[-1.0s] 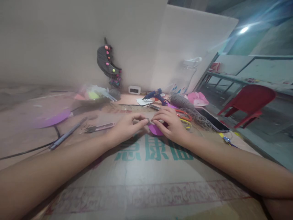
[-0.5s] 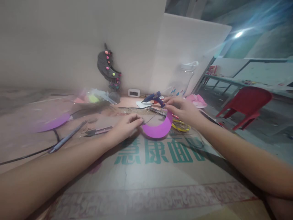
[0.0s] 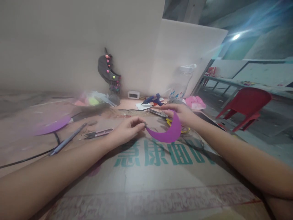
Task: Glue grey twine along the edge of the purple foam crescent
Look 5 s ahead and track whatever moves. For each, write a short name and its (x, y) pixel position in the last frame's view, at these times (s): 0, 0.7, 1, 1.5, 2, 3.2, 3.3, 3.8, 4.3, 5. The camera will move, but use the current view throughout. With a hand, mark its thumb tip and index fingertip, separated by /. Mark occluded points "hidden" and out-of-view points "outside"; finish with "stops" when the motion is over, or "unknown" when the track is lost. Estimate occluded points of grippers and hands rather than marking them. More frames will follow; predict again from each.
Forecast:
purple foam crescent: (173, 134) (152, 150) (151, 149) (151, 152) (149, 151) (149, 148) stops
blue hot glue gun: (153, 100) (153, 100) (153, 100) (153, 100) (153, 100) (169, 97) (171, 99) (172, 123) (170, 127) (169, 127)
grey twine strand: (147, 112) (151, 131) (151, 132) (152, 136) (154, 139) (153, 137) (153, 137) (152, 136) stops
left hand: (146, 124)/(146, 127) (141, 121)/(145, 120) (144, 121)/(142, 127) (146, 125)/(144, 131) (145, 124)/(142, 131) (143, 122)/(141, 128) (143, 122)/(141, 128) (142, 121)/(138, 127) stops
right hand: (163, 112)/(159, 111) (152, 128)/(159, 134) (150, 128)/(156, 134) (151, 127)/(152, 129) (163, 109)/(166, 118) (162, 105)/(162, 108) (163, 106)/(162, 108) (165, 129)/(165, 131) (163, 132)/(165, 131) (163, 133)/(166, 132)

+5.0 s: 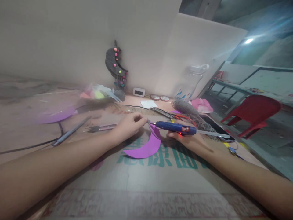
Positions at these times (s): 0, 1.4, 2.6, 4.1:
blue hot glue gun: (177, 128) (176, 128) (176, 127) (160, 99)
right hand: (169, 134)/(172, 133) (168, 133)/(173, 132) (168, 131)/(172, 131) (160, 104)/(163, 103)

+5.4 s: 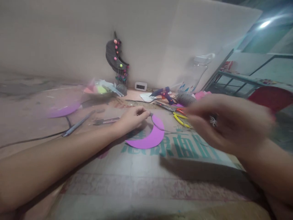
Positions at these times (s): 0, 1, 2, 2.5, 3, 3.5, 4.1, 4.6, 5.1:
purple foam crescent: (155, 137) (155, 137) (156, 140) (156, 143) (156, 145) (157, 141) (155, 134) (155, 135) (155, 137)
grey twine strand: (161, 129) (158, 120) (157, 118) (156, 120) (156, 121) (159, 116) (155, 111) (157, 112) (156, 115)
left hand: (151, 113)/(148, 118) (151, 113)/(148, 118) (152, 116)/(149, 122) (153, 118)/(150, 124) (154, 120)/(152, 125) (153, 116)/(150, 122) (150, 109)/(149, 114) (151, 112)/(150, 116) (154, 115)/(150, 120)
right hand: (182, 111)/(179, 102) (167, 115)/(159, 107) (160, 116)/(161, 118) (159, 116)/(160, 119) (159, 117)/(160, 119) (165, 106)/(164, 102) (157, 116)/(161, 122) (160, 113)/(163, 117) (158, 117)/(155, 116)

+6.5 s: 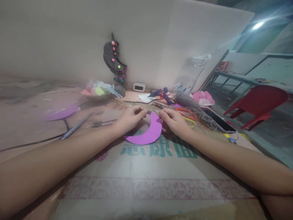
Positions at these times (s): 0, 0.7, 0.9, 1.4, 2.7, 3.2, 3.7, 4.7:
purple foam crescent: (153, 133) (154, 134) (154, 134) (154, 128) (160, 108) (166, 102) (168, 110) (166, 114)
blue hot glue gun: (160, 94) (160, 94) (160, 94) (160, 94) (160, 94) (160, 94) (161, 92) (187, 98)
grey twine strand: (155, 111) (153, 111) (152, 111) (147, 107) (148, 110) (147, 115) (148, 117) (147, 119)
left hand: (149, 111)/(146, 116) (148, 112)/(149, 110) (148, 112)/(149, 112) (145, 106)/(144, 111) (146, 106)/(141, 116) (146, 108)/(146, 115) (149, 112)/(148, 114) (148, 112)/(147, 114)
right hand: (158, 112)/(159, 120) (156, 115)/(161, 123) (156, 115)/(161, 122) (159, 113)/(162, 120) (162, 120)/(155, 116) (173, 98)/(174, 97) (165, 100)/(166, 94) (177, 104)/(178, 102)

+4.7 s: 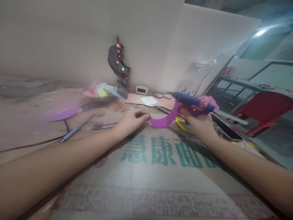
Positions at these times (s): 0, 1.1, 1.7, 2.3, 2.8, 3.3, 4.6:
purple foam crescent: (170, 119) (168, 107) (161, 111) stops
blue hot glue gun: (193, 103) (176, 122) (174, 122) (173, 123) (174, 123) (173, 123) (175, 121)
right hand: (181, 108)/(182, 107) (170, 126)/(173, 125) (169, 126)/(174, 128) (168, 126)/(175, 127) (168, 127)/(175, 128) (168, 127)/(174, 128) (169, 125)/(174, 127)

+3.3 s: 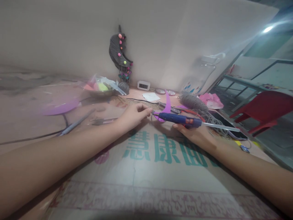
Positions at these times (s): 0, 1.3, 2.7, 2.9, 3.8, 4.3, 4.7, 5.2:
purple foam crescent: (168, 108) (167, 108) (173, 112) (169, 106) (170, 102) (168, 100) (170, 99) (170, 100)
blue hot glue gun: (181, 120) (182, 118) (161, 90) (159, 91) stops
grey twine strand: (152, 117) (151, 117) (152, 117) (151, 114) (159, 113) (154, 119) (153, 115) (154, 120)
right hand: (172, 124)/(178, 125) (173, 122)/(178, 125) (170, 91)/(167, 93) (176, 98)/(170, 101) (165, 112)/(163, 115) (159, 123)/(163, 123) (153, 127)/(152, 124) (157, 123)/(160, 120)

